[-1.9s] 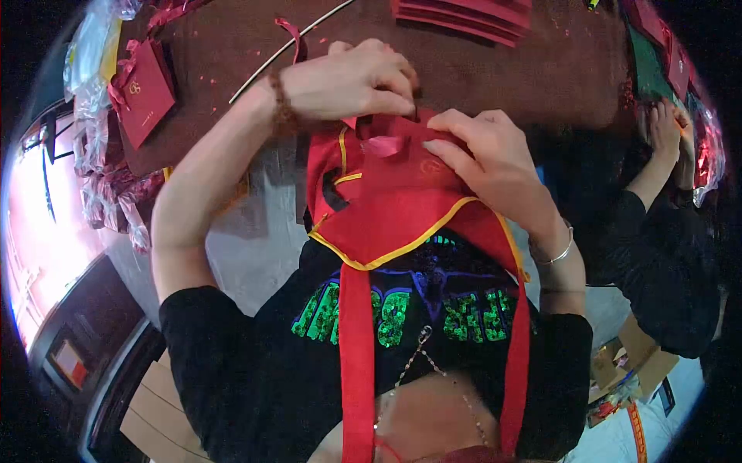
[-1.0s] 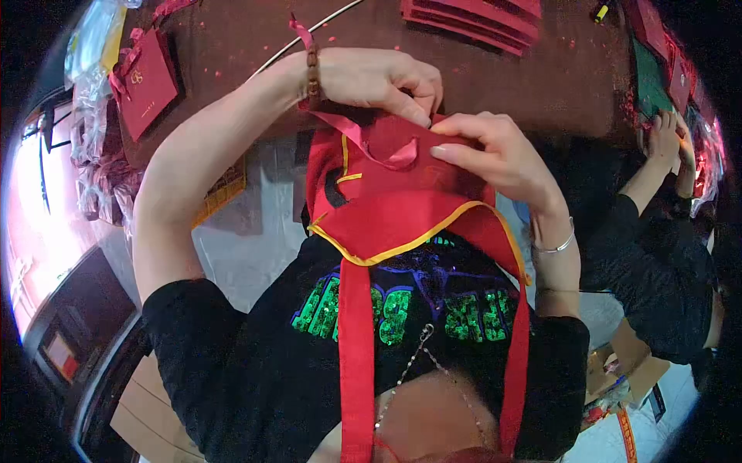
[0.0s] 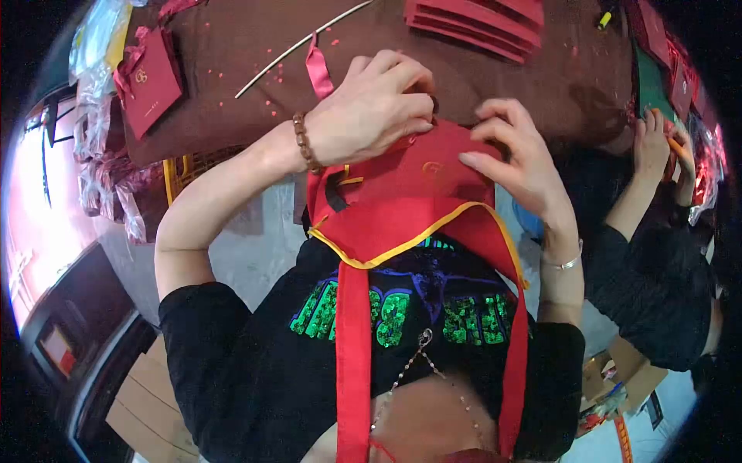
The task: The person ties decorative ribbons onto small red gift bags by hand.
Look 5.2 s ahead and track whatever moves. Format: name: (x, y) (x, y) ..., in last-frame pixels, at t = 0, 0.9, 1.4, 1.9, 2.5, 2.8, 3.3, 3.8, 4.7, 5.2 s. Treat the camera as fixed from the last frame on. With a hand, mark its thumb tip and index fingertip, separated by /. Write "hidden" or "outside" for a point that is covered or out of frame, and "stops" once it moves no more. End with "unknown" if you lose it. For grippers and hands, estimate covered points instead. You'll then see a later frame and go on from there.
red gift bag with gold logo: (424, 168) (401, 161) (417, 162) (424, 159) (428, 163) (429, 160) (431, 160) (424, 166) (385, 171) (382, 167)
red satin ribbon: (321, 79) (388, 72) (336, 130) (338, 128) (345, 118) (347, 114) (355, 110) (351, 106) (357, 148) (368, 135)
left hand: (421, 129)/(420, 117) (400, 116)/(409, 102) (411, 155)/(434, 140) (420, 142)/(428, 135) (418, 157)/(429, 143) (425, 158)/(432, 146) (444, 157)/(456, 137) (437, 151)/(457, 136) (417, 136)/(387, 139) (409, 58)/(395, 65)
right hand: (472, 160)/(481, 139) (445, 140)/(439, 129) (452, 144)/(440, 130) (453, 147)/(442, 131) (442, 153)/(447, 129) (442, 156)/(447, 132) (443, 152)/(449, 130) (438, 147)/(442, 122) (420, 155)/(429, 130) (417, 164)/(430, 136)

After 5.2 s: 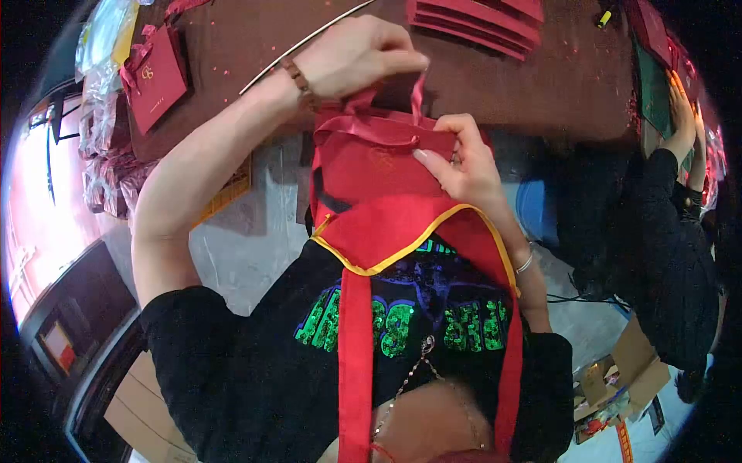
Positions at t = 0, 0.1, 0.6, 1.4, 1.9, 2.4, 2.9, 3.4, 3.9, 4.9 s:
red gift bag with gold logo: (383, 162) (384, 159) (405, 161) (410, 137) (440, 112) (413, 161) (420, 157) (429, 157) (436, 154) (434, 163)
red satin ribbon: (369, 130) (366, 131) (387, 136) (466, 107) (467, 27) (454, 76) (460, 74) (460, 77) (464, 74) (467, 78)
red satin ribbon: hidden hidden hidden hidden hidden hidden (246, 15) (250, 14) (328, 41) (338, 52)
left hand: (409, 54)/(395, 62) (396, 32)/(380, 37) (453, 72)/(441, 91) (394, 107)/(415, 86) (399, 81)/(403, 65) outside (293, 38)/(295, 33) outside (407, 102)/(406, 95) (425, 112)/(419, 106)
right hand: (418, 159)/(431, 131) (421, 159)/(431, 132) (447, 153)/(453, 124) (472, 134)/(481, 90) (560, 116)/(556, 115) (431, 122)/(445, 104) (427, 124)/(434, 98) (433, 116)/(433, 102) (443, 119)/(433, 105) (444, 128)/(442, 105)

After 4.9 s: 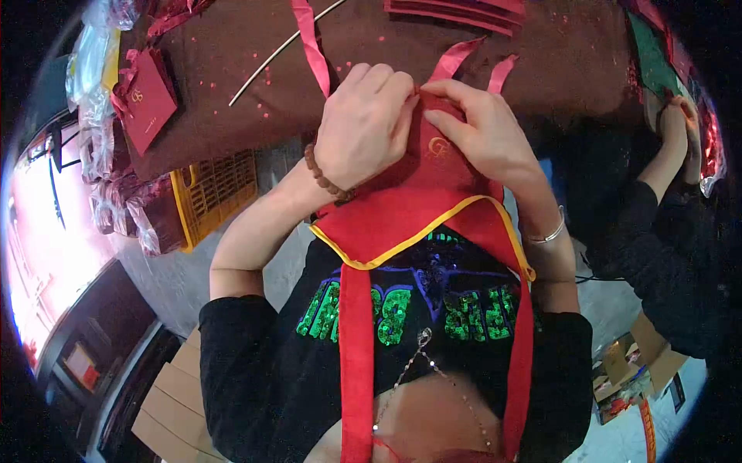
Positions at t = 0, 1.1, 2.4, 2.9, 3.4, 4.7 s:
red satin ribbon: (313, 52) (315, 56) (326, 57) stops
left hand: (411, 101)/(403, 96) (405, 113)/(400, 107) (415, 122)/(417, 114) (420, 110)/(411, 111) (427, 104)/(414, 99) (414, 120)/(420, 115)

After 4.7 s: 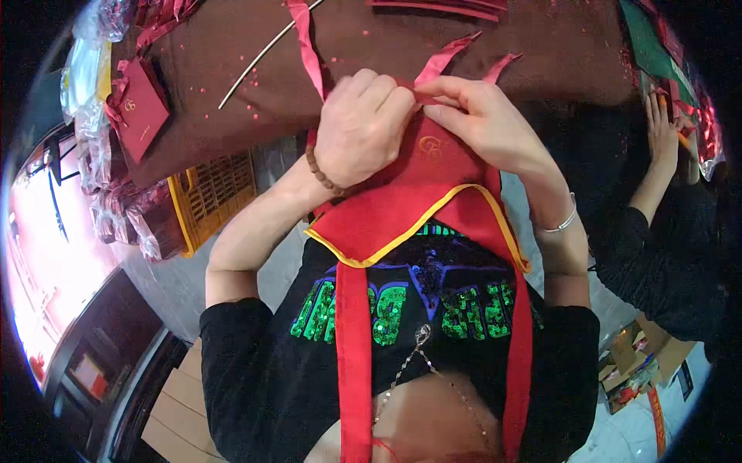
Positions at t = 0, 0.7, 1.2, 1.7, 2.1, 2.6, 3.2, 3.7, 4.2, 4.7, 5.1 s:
red gift bag with gold logo: (423, 150) (405, 158) (407, 150) (415, 152) (422, 141) (412, 142) (410, 143) (415, 142) (418, 145) (421, 145) (423, 151)
red satin ribbon: (441, 61) (440, 87) (505, 76) (494, 97) (497, 96) (476, 75) (455, 67) (459, 70) (463, 77) stops
red satin ribbon: (310, 56) (351, 129) (382, 101) (387, 126) (352, 109) (266, 104) (351, 79) (339, 81) stops
left hand: (402, 111)/(407, 106) (392, 113)/(379, 109) (389, 34)/(379, 31) (394, 108)/(397, 84) (287, 116)/(307, 94) (161, 173)/(178, 78) (423, 115)/(426, 102) (415, 120)/(415, 113) (423, 124)/(418, 123) (423, 128)/(420, 128) (422, 138)/(426, 129)
right hand: (430, 111)/(416, 94) (418, 131)/(418, 111) (417, 128)/(414, 108) (473, 146)/(484, 122) (480, 140)/(475, 130) (461, 130)/(458, 112) (446, 129)/(441, 108) (448, 130)/(444, 111) (449, 133)/(447, 119) (449, 134)/(447, 119) (453, 132)/(452, 113)

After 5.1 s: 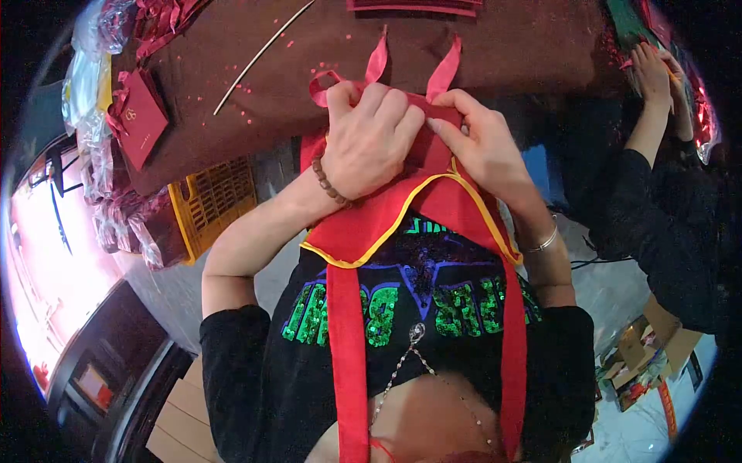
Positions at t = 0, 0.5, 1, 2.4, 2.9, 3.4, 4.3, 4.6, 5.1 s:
red gift bag with gold logo: (406, 145) (395, 143) (401, 146) (369, 157) (360, 155) (367, 150) (365, 153) (363, 152) (383, 110)
red satin ribbon: (444, 69) (438, 71) (437, 70) (419, 79) (413, 76) (427, 67) (412, 58) (402, 60) (437, 19)
red satin ribbon: (322, 83) (318, 89) (315, 91) (388, 120) (379, 120) (379, 129) (359, 160) (358, 156) (388, 66)
left hand: (404, 132)/(407, 123) (397, 124)/(395, 117) (406, 120)/(404, 113) (402, 106)/(389, 115) (394, 114)/(383, 117) (368, 95)/(360, 79) (409, 78)/(402, 90) (405, 71)/(387, 87) outside
right hand: (434, 124)/(432, 106) (432, 122)/(422, 106) (428, 127)/(420, 106) (412, 134)/(416, 111) (401, 132)/(407, 109) (417, 127)/(423, 103) (409, 131)/(406, 109) (392, 143)/(405, 94) (420, 107)/(449, 61)

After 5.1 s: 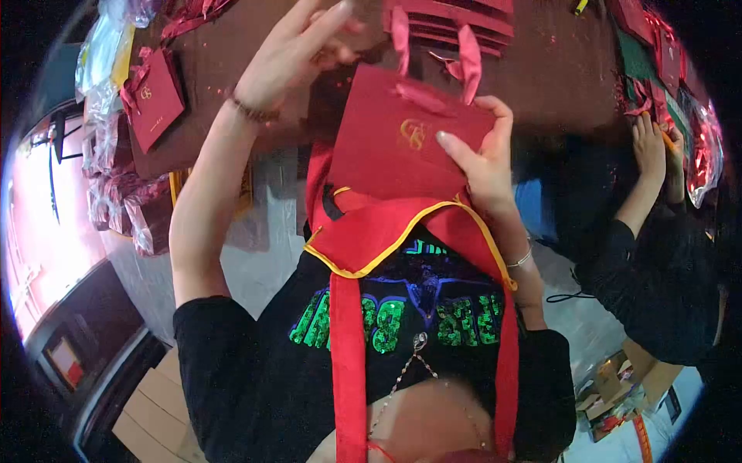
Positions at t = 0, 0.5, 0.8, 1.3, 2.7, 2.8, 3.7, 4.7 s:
red gift bag with gold logo: (408, 137) (409, 138) (311, 97) (141, 108) (144, 93) stops
red satin ribbon: (468, 56) (472, 61) outside hidden hidden hidden hidden hidden
red satin ribbon: (415, 93) (432, 91) (351, 47) hidden hidden hidden hidden hidden
red gift bag with gold logo: hidden hidden outside outside (427, 150) (419, 152) (412, 149) (413, 154)
red satin ribbon: hidden hidden hidden hidden hidden hidden outside (315, 27)
left hand: (346, 7)/(356, 2) (374, 109)/(384, 85) (288, 149)/(272, 82) (165, 85)/(151, 67) (385, 175)/(372, 157) (364, 150)/(352, 143) (282, 18)/(278, 16) outside
right hand: (439, 137)/(472, 97) (462, 107)/(482, 105) (459, 83)/(468, 68) (430, 107)/(431, 98) (439, 121)/(439, 84) (432, 120)/(441, 88) (423, 125)/(424, 93) (418, 124)/(420, 102)

